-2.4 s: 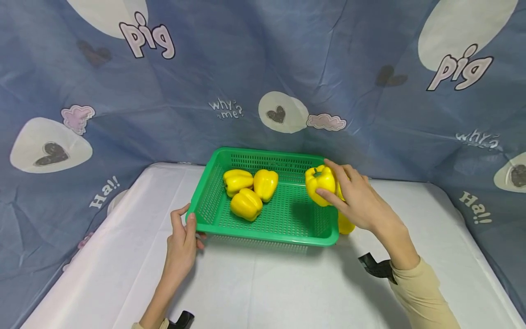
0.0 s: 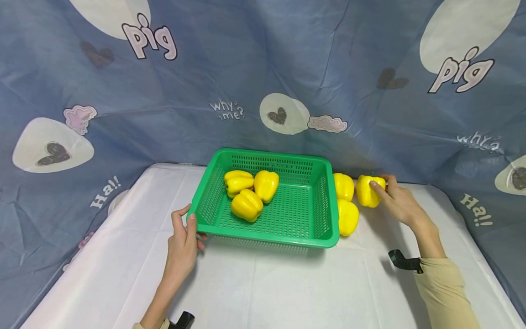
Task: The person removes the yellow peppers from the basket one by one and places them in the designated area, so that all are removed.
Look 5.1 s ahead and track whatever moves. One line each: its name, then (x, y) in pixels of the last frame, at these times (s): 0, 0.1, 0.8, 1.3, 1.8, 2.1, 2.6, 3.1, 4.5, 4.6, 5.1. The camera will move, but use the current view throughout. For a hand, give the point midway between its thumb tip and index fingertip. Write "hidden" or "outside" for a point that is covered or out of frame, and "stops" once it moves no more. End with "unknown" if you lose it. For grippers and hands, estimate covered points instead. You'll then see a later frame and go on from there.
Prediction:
right hand: (371, 180) (370, 180) (369, 182) (368, 181) (368, 181) (369, 181) (367, 178) (350, 176) (288, 187) (284, 189) (266, 194)

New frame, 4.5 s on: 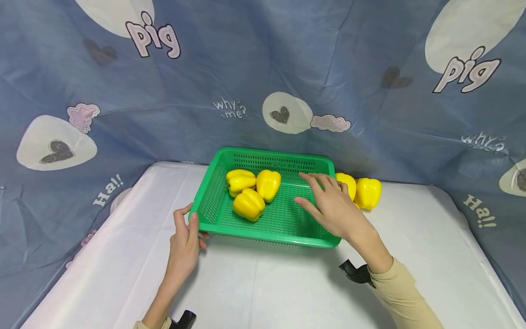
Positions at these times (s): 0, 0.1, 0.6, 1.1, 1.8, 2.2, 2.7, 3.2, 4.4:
right hand: (291, 187) (286, 189) (269, 193) (251, 195) (240, 202) (237, 206) (238, 207) (239, 210) (243, 216)

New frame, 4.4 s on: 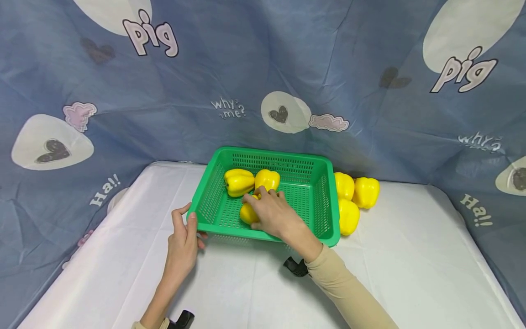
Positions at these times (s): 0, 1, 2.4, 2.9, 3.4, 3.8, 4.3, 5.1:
yellow bell pepper: (251, 211) (259, 208) (303, 197) (320, 197) (338, 197) (353, 199) (374, 205) (377, 219)
right hand: (241, 215) (249, 212) (292, 197) (309, 190) (332, 188) (350, 190) (370, 196) (373, 209)

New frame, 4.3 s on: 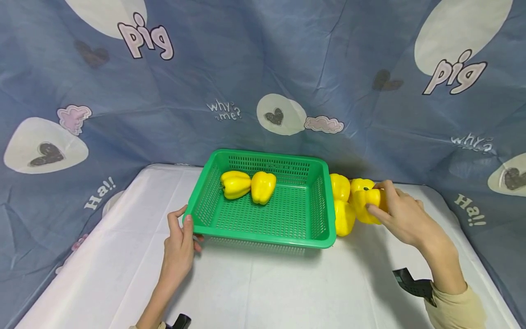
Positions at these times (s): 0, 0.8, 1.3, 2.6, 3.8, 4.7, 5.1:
yellow bell pepper: (369, 206) (373, 220) (369, 221) (368, 222) hidden (368, 223) (368, 223)
right hand: (365, 197) (368, 210) (365, 212) (362, 210) (331, 198) (285, 197) (272, 197)

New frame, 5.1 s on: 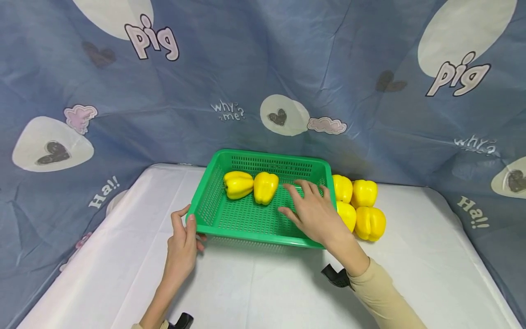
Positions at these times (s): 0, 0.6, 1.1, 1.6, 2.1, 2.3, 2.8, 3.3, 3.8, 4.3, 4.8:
right hand: (275, 197) (260, 195) (256, 197) (259, 197) (259, 198) (263, 192) (257, 181) (254, 179) (254, 187) (255, 193) (259, 193)

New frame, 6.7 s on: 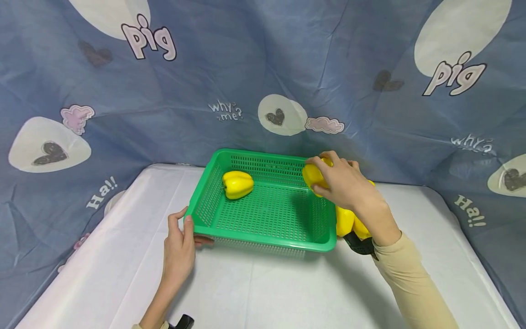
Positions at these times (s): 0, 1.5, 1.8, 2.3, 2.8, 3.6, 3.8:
yellow bell pepper: (316, 176) (389, 187) (393, 192) (388, 199) stops
right hand: (305, 174) (390, 175) (395, 180) (388, 186) stops

